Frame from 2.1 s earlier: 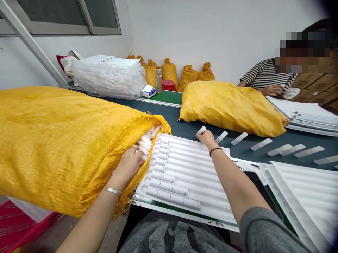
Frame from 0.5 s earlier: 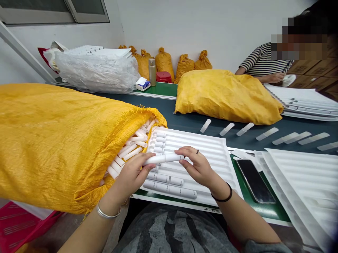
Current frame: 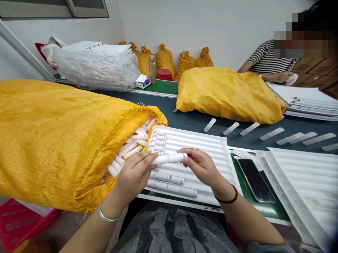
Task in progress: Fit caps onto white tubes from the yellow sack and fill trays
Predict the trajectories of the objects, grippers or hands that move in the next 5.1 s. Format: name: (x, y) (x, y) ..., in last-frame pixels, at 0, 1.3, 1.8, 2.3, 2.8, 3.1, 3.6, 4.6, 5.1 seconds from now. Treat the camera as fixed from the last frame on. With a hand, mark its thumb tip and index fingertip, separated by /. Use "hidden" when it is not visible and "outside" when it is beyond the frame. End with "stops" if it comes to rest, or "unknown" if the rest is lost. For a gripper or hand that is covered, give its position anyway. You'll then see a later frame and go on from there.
white tube: (160, 160) (203, 120) stops
white tube: hidden (126, 141) (147, 152) (160, 161) (160, 159) (157, 165) (171, 154) (208, 122) (208, 122)
white tube: hidden hidden hidden hidden hidden hidden (141, 134) (156, 157) (162, 159)
white cap: (177, 180) (177, 180) (181, 166) (178, 158) (176, 158) (168, 162) hidden hidden hidden
white cap: (164, 177) (164, 177) (164, 177) (164, 177) (164, 177) (164, 177) (164, 177) (177, 154) (176, 157)
left hand: (154, 165)/(160, 154) (128, 141)/(132, 137) (150, 158)/(153, 146) (160, 167)/(162, 151) (156, 166)/(163, 155) (154, 170)/(155, 153) (142, 144)/(144, 142) (157, 160)/(158, 152) (157, 166)/(164, 155)
right hand: (183, 158)/(178, 152) (195, 134)/(198, 138) (179, 172)/(176, 166) (186, 162)/(177, 153) (180, 161)/(175, 153) (172, 160)/(171, 155) unknown

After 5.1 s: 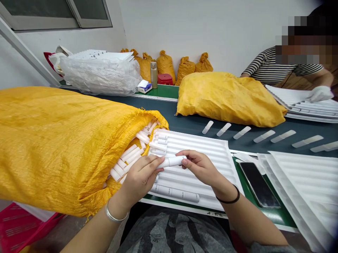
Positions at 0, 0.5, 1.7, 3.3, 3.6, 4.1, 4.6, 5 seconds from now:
white tube: (164, 163) (182, 138) (216, 128) stops
white tube: hidden hidden (224, 195) (196, 125) (210, 126) stops
white tube: hidden hidden hidden (134, 159) (131, 155) (168, 165) (168, 166) (167, 162)
white cap: (191, 197) (191, 197) (198, 172) hidden hidden hidden hidden hidden
white cap: (176, 193) (176, 193) (176, 193) (176, 193) (176, 193) (185, 172) (181, 165) (184, 161)
left hand: (159, 170)/(166, 159) (158, 155)/(162, 144) (175, 175)/(184, 164) (135, 166)/(136, 169) (134, 158)/(133, 152) (163, 172)/(171, 162) (165, 173)/(169, 161) (163, 168)/(168, 159)
right hand: (182, 159)/(176, 157) (185, 146)/(186, 143) (205, 177)/(197, 167) (194, 129)/(197, 128) (193, 138)/(196, 133) (185, 176)/(182, 169) (189, 170)/(182, 161) (188, 164)/(184, 155)

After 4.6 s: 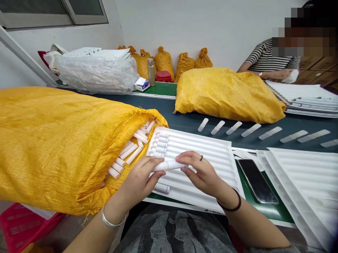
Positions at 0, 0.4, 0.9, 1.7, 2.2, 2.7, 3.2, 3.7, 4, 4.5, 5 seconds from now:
white tube: (161, 166) (159, 161) (156, 164) (203, 125) stops
white tube: hidden hidden hidden (118, 139) hidden hidden hidden (188, 123) (195, 125) stops
white tube: hidden hidden hidden hidden hidden hidden hidden (129, 154) (119, 146) (118, 148) (115, 151)
white cap: (163, 188) (163, 188) (163, 188) (163, 188) (177, 157) (174, 157) (170, 162) hidden hidden hidden hidden
white cap: (149, 184) (149, 184) (149, 184) (149, 184) (149, 184) (149, 184) (149, 184) (149, 184) (149, 184) (161, 178) (167, 150)
left hand: (161, 172)/(165, 160) (159, 167)/(164, 157) (161, 171)/(166, 161) (143, 154)/(142, 148) (156, 159)/(153, 154) (155, 166)/(160, 155) (153, 168)/(162, 159) (132, 156)/(133, 158) (132, 153)/(133, 147) (135, 153)/(120, 139) (142, 157)/(135, 152)
right hand: (185, 169)/(177, 160) (184, 163)/(180, 154) (170, 170)/(167, 163) (174, 159)/(175, 158) (179, 160)/(178, 152) (179, 160)/(174, 151) (173, 161)/(168, 160) (188, 126)/(190, 126) (175, 143)/(177, 146) (158, 177)/(154, 171) (171, 155)/(166, 146)

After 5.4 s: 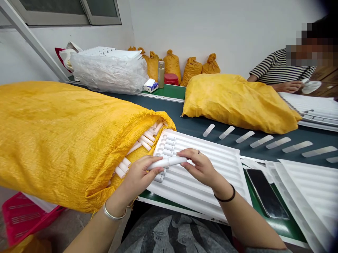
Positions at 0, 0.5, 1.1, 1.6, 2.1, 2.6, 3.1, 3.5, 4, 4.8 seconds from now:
white tube: hidden hidden hidden (194, 128) (206, 130) stops
white tube: hidden hidden hidden (136, 145) (141, 142) (138, 145) hidden hidden (180, 140) (201, 127)
white tube: hidden hidden hidden hidden hidden hidden hidden hidden (122, 163) (129, 150)
white cap: (158, 179) (158, 179) (158, 179) (158, 179) (158, 179) (169, 157) (173, 159) (172, 161) hidden hidden
left hand: (161, 168)/(163, 159) (160, 169)/(166, 158) (162, 170)/(168, 158) (138, 151)/(138, 148) (148, 155)/(148, 149) (150, 155)/(140, 144) (157, 166)/(158, 157) (156, 168)/(162, 157) (126, 170)/(130, 166) (139, 158)/(128, 144)
right hand: (184, 163)/(179, 155) (180, 160)/(176, 157) (176, 166)/(172, 156) (192, 132)/(193, 129) (169, 167)/(165, 165) (170, 162)/(169, 154) (178, 162)/(172, 154) (173, 160)/(169, 159) (179, 143)/(178, 139) (166, 174)/(164, 169)

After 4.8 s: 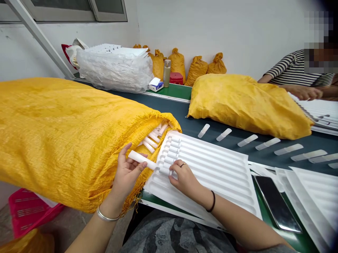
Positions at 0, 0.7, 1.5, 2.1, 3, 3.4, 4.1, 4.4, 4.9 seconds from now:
white tube: (143, 160) hidden (199, 126) (210, 129) stops
white tube: hidden hidden (131, 164) (133, 151) (145, 170) (165, 147) (221, 133) stops
white cap: hidden hidden (175, 139) (175, 139) (175, 139) (175, 139) (175, 139) (167, 149) (173, 153)
left hand: (145, 162)/(133, 146) (157, 177)/(159, 165) (128, 164)/(133, 160) (143, 160)/(141, 153) (154, 174)/(158, 162) (151, 168)/(150, 150) (146, 155)/(146, 148) (149, 158)/(153, 147) (153, 162)/(156, 153)
right hand: (171, 177)/(169, 172) (180, 173)/(171, 165) (193, 130)/(194, 128) (173, 171)/(170, 167) (174, 167)/(170, 159) (176, 149)/(176, 143) (179, 141)/(179, 139) (171, 149)/(168, 144) (179, 157)/(173, 149)

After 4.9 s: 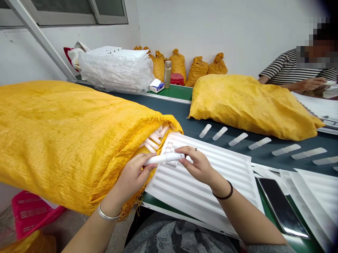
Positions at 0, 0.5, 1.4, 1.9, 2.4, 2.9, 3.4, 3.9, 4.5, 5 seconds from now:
white tube: hidden hidden (195, 128) (209, 133) stops
white tube: hidden hidden (151, 143) (150, 147) (157, 156) (158, 161) (155, 161) (183, 129) (197, 130) (197, 130)
white tube: hidden hidden hidden hidden (148, 149) (148, 149) (148, 149) (148, 151) (149, 148) (155, 157)
white cap: (176, 146) (176, 146) (176, 146) (178, 146) (180, 153) (177, 156) (170, 158) hidden hidden hidden
left hand: (154, 165)/(158, 156) (153, 168)/(158, 157) (150, 145)/(152, 142) (152, 152)/(141, 135) (158, 159)/(156, 152) (159, 164)/(160, 156) (157, 165)/(159, 157) (148, 154)/(152, 145) (152, 151)/(150, 145) (158, 158)/(158, 154)
right hand: (181, 160)/(175, 151) (178, 157)/(173, 155) (193, 134)/(199, 135) (181, 148)/(180, 146) (184, 158)/(179, 150) (183, 159)/(176, 151) (174, 158)/(169, 153) (183, 135)/(185, 131) (178, 153)/(179, 151) (181, 158)/(174, 150)

